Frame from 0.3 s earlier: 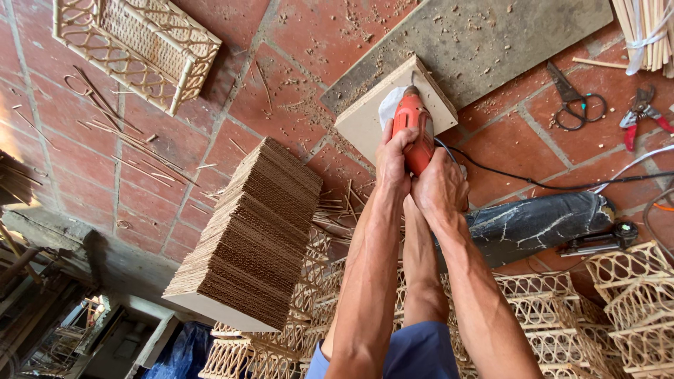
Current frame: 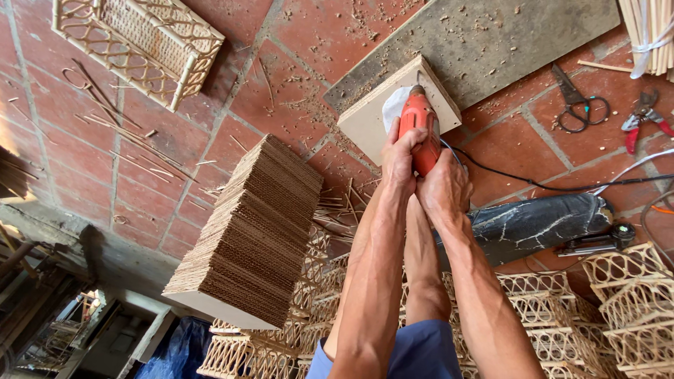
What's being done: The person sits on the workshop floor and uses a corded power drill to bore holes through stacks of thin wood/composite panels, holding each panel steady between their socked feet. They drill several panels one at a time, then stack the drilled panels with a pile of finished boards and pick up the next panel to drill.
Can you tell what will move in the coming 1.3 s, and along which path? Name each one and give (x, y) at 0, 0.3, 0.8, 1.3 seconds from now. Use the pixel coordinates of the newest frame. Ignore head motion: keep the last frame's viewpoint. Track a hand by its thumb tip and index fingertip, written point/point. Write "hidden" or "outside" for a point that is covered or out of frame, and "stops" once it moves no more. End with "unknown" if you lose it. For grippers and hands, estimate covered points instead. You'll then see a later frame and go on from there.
right hand: (416, 170)/(439, 153) (419, 164)/(439, 150) (414, 162)/(440, 145) (411, 154)/(437, 140)

